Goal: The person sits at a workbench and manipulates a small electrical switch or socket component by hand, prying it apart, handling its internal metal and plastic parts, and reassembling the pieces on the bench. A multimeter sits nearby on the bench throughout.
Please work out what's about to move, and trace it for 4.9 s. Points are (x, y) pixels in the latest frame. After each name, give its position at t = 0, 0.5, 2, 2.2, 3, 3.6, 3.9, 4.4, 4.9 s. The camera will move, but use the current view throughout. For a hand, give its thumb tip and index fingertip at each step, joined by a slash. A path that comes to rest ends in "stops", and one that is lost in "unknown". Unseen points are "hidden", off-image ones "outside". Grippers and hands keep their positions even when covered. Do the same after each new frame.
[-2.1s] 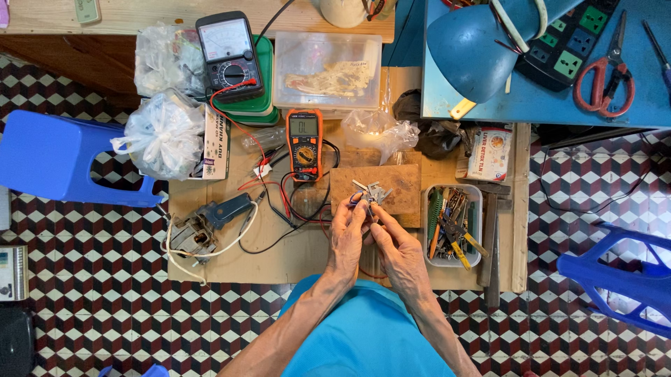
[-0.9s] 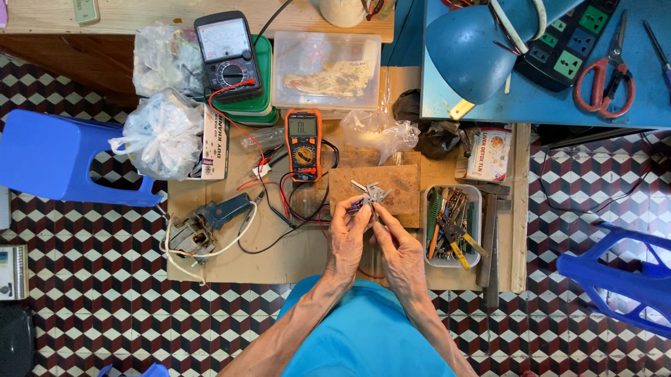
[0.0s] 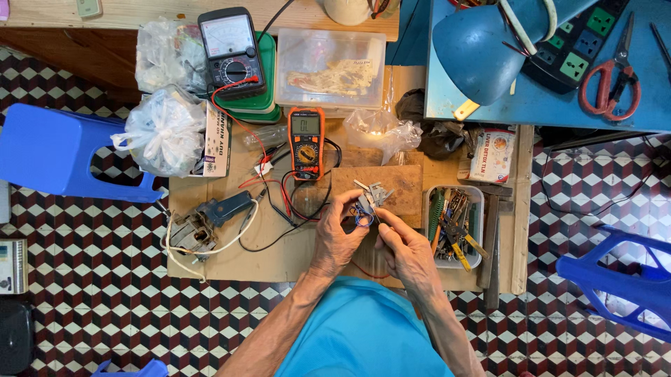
knife with orange wooden handle: (386, 237) (403, 249) (379, 239) (378, 239) (399, 252) stops
left hand: (367, 221)/(357, 194) (358, 216)/(348, 194) (354, 207)/(364, 193) (357, 208)/(365, 192) (345, 201)/(368, 193) (362, 210)/(371, 194) (366, 210)/(369, 193) stops
right hand: (384, 228)/(377, 211) (397, 211)/(391, 196) (371, 235)/(370, 210) (375, 231)/(371, 208) (397, 218)/(384, 202) (394, 221)/(381, 199) stops

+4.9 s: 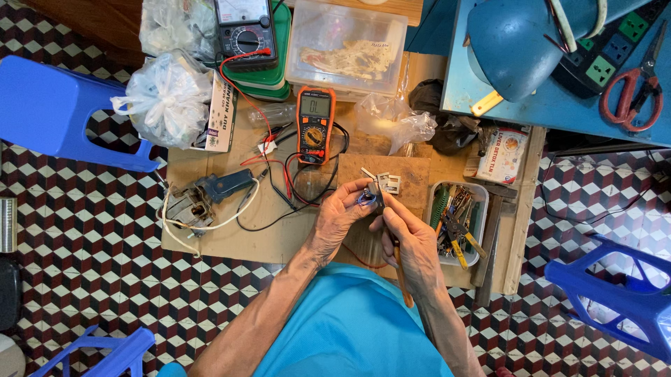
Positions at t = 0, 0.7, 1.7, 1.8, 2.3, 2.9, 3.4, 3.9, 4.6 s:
right hand: (393, 214)/(383, 192) (391, 215)/(381, 195) (391, 216)/(380, 198) (387, 217)/(378, 200) (385, 220)/(375, 203) stops

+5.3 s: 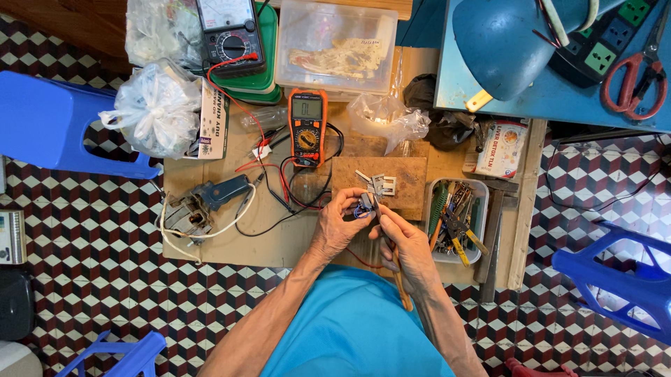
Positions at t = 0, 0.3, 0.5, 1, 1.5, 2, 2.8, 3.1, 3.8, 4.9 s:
small transformer with blue wires: (365, 205) (365, 205) (365, 205) (366, 205) (365, 206) (355, 199) (357, 193) (358, 196) (363, 198) (366, 197)
left hand: (372, 217)/(364, 193) (371, 217)/(364, 193) (370, 217)/(364, 194) (370, 218)/(364, 194) (374, 216)/(363, 194) (365, 208)/(358, 187) (350, 196)/(359, 187) (356, 195)/(364, 186) (357, 192)/(368, 187) (361, 188)/(366, 184)
right hand: (387, 219)/(376, 205) (385, 221)/(376, 205) (386, 221)/(376, 206) (384, 220)/(375, 206) (392, 214)/(383, 201) (397, 206)/(392, 193) (380, 223)/(373, 202) (379, 218)/(370, 200) (383, 216)/(373, 199) (382, 216)/(376, 202)

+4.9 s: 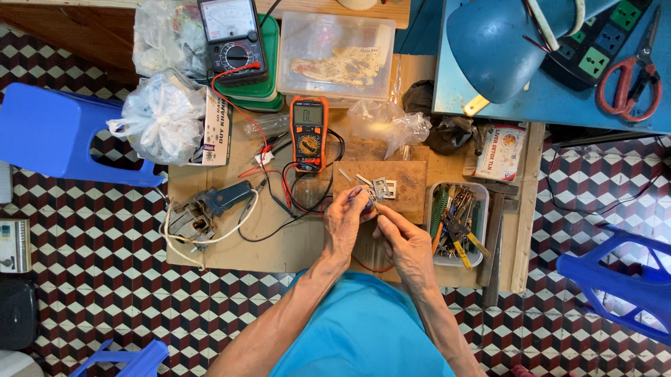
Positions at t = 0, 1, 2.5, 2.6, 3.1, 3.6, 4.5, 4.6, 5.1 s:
right hand: (384, 220)/(377, 207) (392, 213)/(386, 195) (388, 218)/(381, 199) stops

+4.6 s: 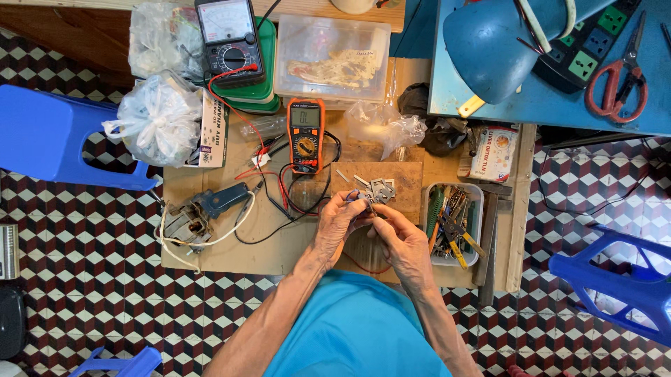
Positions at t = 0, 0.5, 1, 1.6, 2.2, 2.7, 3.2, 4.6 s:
knife with orange wooden handle: (386, 245) (384, 242) (385, 237) (396, 219) (396, 220) (392, 221) (390, 224) (397, 228)
left hand: (360, 202)/(358, 196) (356, 201)/(362, 192) (356, 202)/(364, 192) (358, 200)/(369, 196) (363, 202)/(372, 198) (368, 208)/(371, 197) (371, 210)/(369, 201) (374, 215)/(360, 187)
right hand: (379, 223)/(374, 206) (375, 228)/(376, 204) (384, 207)/(384, 189) (376, 215)/(372, 193) (377, 217)/(373, 194) (377, 215)/(380, 196) (378, 218)/(379, 199) (382, 215)/(387, 196)

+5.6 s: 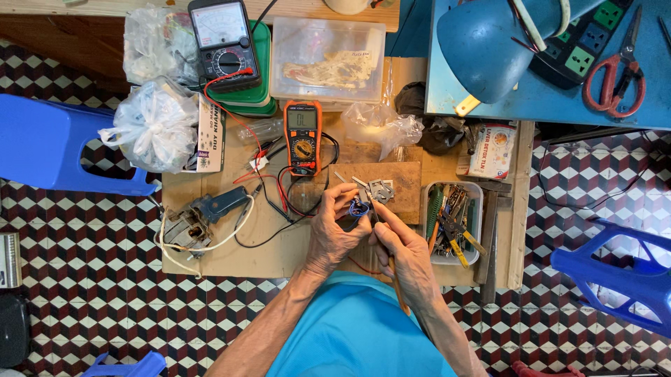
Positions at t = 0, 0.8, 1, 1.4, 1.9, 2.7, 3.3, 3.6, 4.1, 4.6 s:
small transformer with blue wires: (360, 203) (362, 208) (363, 208) (363, 212) (365, 213) (371, 210) (375, 211) (351, 194) (357, 197) (358, 199)
knife with orange wooden handle: (389, 254) (392, 262) (393, 262) (392, 261) (390, 261) (398, 258) (401, 258) (402, 258) (390, 241) (389, 243)
left hand: (368, 218)/(350, 187) (371, 222)/(358, 191) (373, 220)/(360, 192) (369, 218)/(360, 194) (371, 220)/(361, 199) (374, 220)/(368, 200) (377, 222)/(370, 196) (363, 201)/(348, 179) (343, 189)/(355, 187) (346, 191)/(357, 191)
right hand: (381, 229)/(376, 203) (381, 229)/(374, 209) (383, 229)/(377, 210) (383, 227)/(376, 211) (380, 224)/(374, 210) (388, 225)/(379, 205) (392, 219)/(382, 198) (392, 224)/(386, 202) (383, 225)/(374, 202) (386, 225)/(377, 204)

